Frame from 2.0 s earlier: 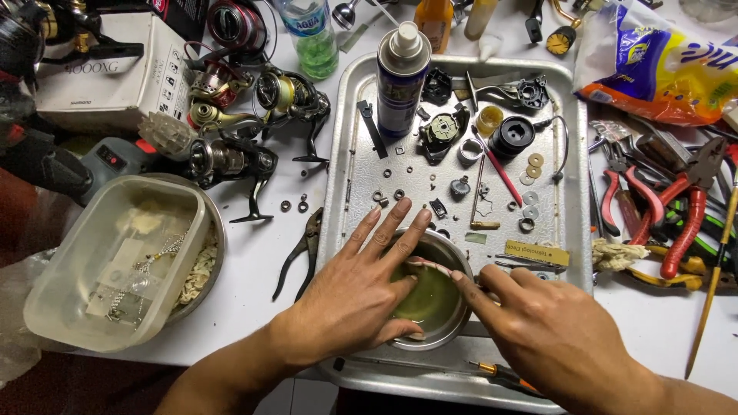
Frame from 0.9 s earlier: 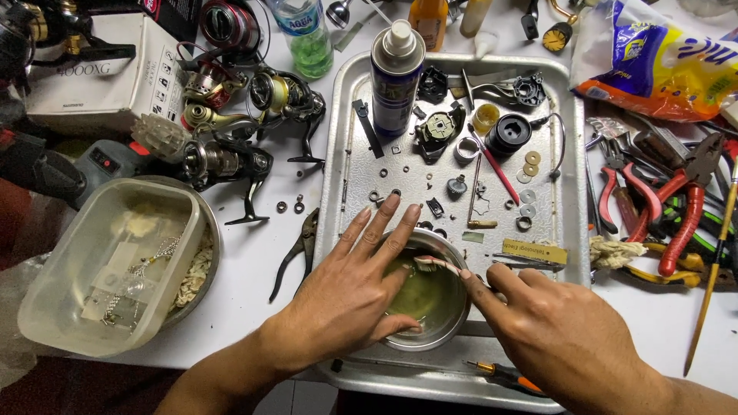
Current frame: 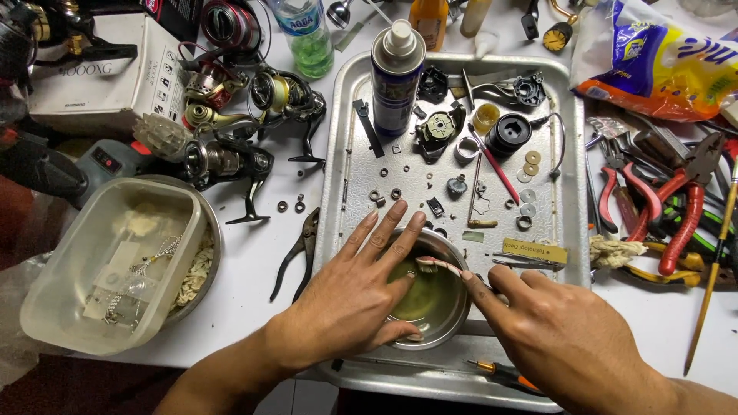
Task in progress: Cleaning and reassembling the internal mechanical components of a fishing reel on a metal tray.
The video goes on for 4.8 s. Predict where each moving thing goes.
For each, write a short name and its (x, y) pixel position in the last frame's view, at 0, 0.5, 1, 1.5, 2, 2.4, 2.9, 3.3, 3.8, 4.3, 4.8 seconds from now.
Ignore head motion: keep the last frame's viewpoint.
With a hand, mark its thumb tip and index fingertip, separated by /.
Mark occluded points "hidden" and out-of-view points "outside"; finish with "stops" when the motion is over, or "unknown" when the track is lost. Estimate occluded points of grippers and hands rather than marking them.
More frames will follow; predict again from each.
pink toothbrush: (455, 270) (447, 264) (440, 268) (460, 265) (448, 268) (453, 267) (441, 269) (434, 270) (478, 254) (485, 276) (514, 269)
left hand: (421, 339)/(403, 281) (428, 331)/(410, 272) (424, 332)/(413, 267) (425, 336)/(415, 267) (423, 332)/(392, 284) (423, 334)/(405, 282) (419, 334)/(409, 272) (421, 332)/(403, 278) (402, 291)/(387, 280) (417, 277)/(386, 291) (407, 276)/(409, 273)
right hand: (508, 318)/(467, 273) (496, 316)/(461, 269) (486, 307)/(449, 270) (508, 314)/(473, 270) (502, 320)/(462, 273) (503, 311)/(467, 272) (483, 307)/(451, 272) (473, 303)/(442, 271) (517, 294)/(495, 263) (535, 310)/(502, 284) (550, 306)/(537, 280)

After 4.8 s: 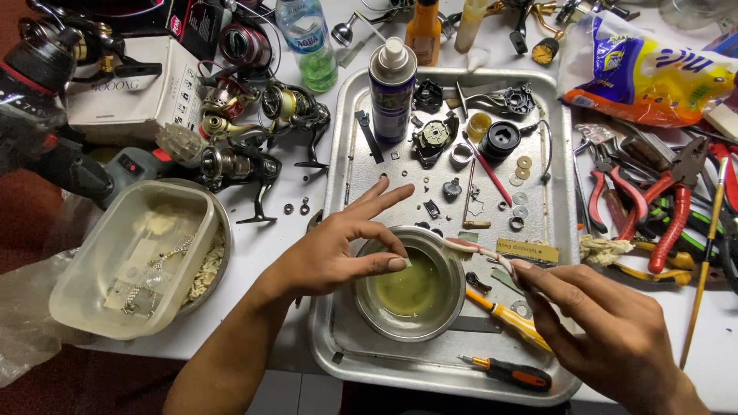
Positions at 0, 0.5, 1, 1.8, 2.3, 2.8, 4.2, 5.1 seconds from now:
pink toothbrush: (498, 258) (479, 284) (479, 286) (484, 287) (489, 287) (505, 283) (570, 88) (596, 144)
small translucent green plastic piece: (406, 263) (410, 266) (404, 271) (401, 267) (401, 267) (401, 269) (407, 267) (419, 272)
left hand: (400, 266)/(402, 264) (402, 273)/(408, 261) (400, 282)/(397, 266) (399, 278)/(396, 260) (398, 278)/(395, 261) (398, 279)/(395, 263) (402, 279)/(401, 265) (415, 277)/(416, 263)
right hand: (531, 292)/(518, 267) (504, 316)/(496, 283) (505, 315)/(495, 287) (521, 313)/(500, 290) (523, 311)/(504, 288) (537, 305)/(522, 284) (568, 102)/(577, 95) (599, 151)/(620, 131)

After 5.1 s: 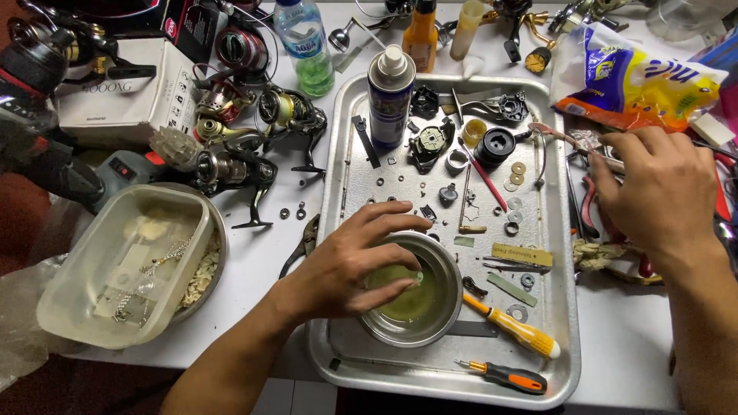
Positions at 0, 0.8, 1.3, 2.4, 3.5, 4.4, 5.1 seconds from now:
small translucent green plastic piece: (419, 278) (427, 268) (444, 289) hidden (488, 197) stops
small dark metal ring: (511, 229) (511, 229) (511, 229) hidden (511, 227) (463, 276) (437, 272)
left hand: (415, 283)/(416, 268) (422, 270)/(422, 265) (404, 254)/(405, 248) (414, 286)/(405, 266) (417, 282)/(403, 264) (425, 283)/(430, 276) (434, 283)/(432, 273)
right hand: (592, 158)/(611, 138) (424, 280)/(430, 264) (448, 301)/(450, 272) (488, 205)/(481, 189) (509, 236)/(522, 217) (467, 280)/(457, 276) (507, 287)/(514, 274)

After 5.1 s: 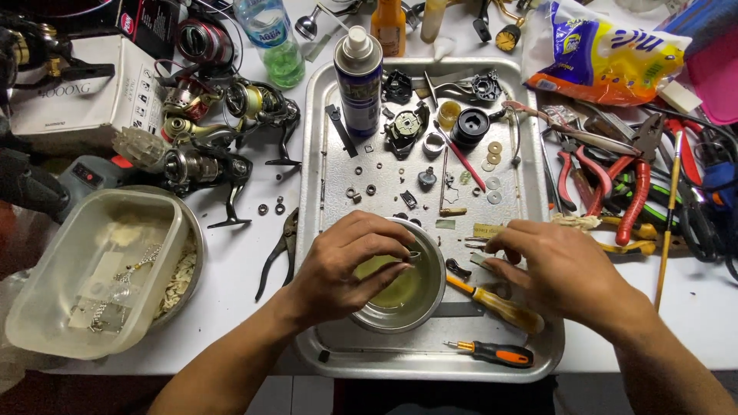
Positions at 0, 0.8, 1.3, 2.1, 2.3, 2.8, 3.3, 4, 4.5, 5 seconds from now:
small dark metal ring: (414, 255) (415, 257) (426, 235) (420, 248) (419, 254) (426, 276) (425, 285) stops
gray-green sandpaper strip: (482, 262) (485, 256) (456, 252) (439, 258) (437, 258) hidden hidden hidden hidden hidden
left hand: (411, 266)/(408, 256) (409, 268)/(410, 253) (418, 250)/(419, 231) (414, 262)/(416, 245) (414, 265)/(416, 249) (424, 277)/(430, 274) (428, 292)/(427, 284) (426, 290)/(423, 288) (426, 283)/(425, 282) (429, 289)/(428, 289)
right hand: (488, 265)/(494, 252) (498, 271)/(499, 263) (458, 258)/(460, 253) (446, 265)/(443, 262) (444, 265)/(443, 269) (428, 278)/(436, 286) (424, 292)/(436, 296) (424, 287)/(434, 294) (425, 281)/(433, 291) (423, 288)/(437, 295)

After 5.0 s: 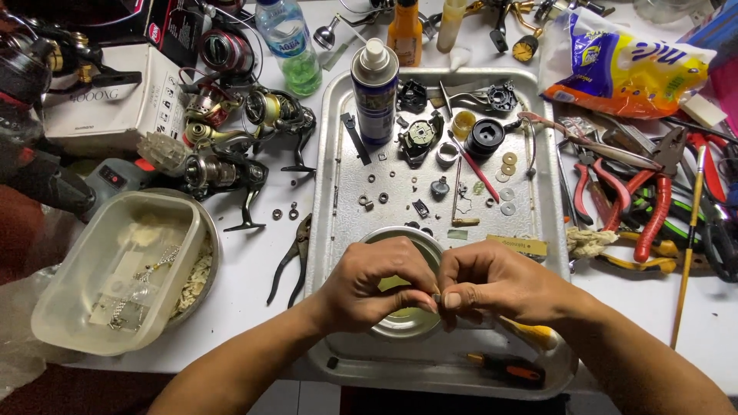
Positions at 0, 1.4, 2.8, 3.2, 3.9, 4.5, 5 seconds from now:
small dark metal ring: (437, 297) (442, 284) stops
left hand: (440, 301)/(439, 301) (438, 296)/(440, 282) stops
right hand: (434, 299)/(447, 307) (450, 287)/(458, 293) stops

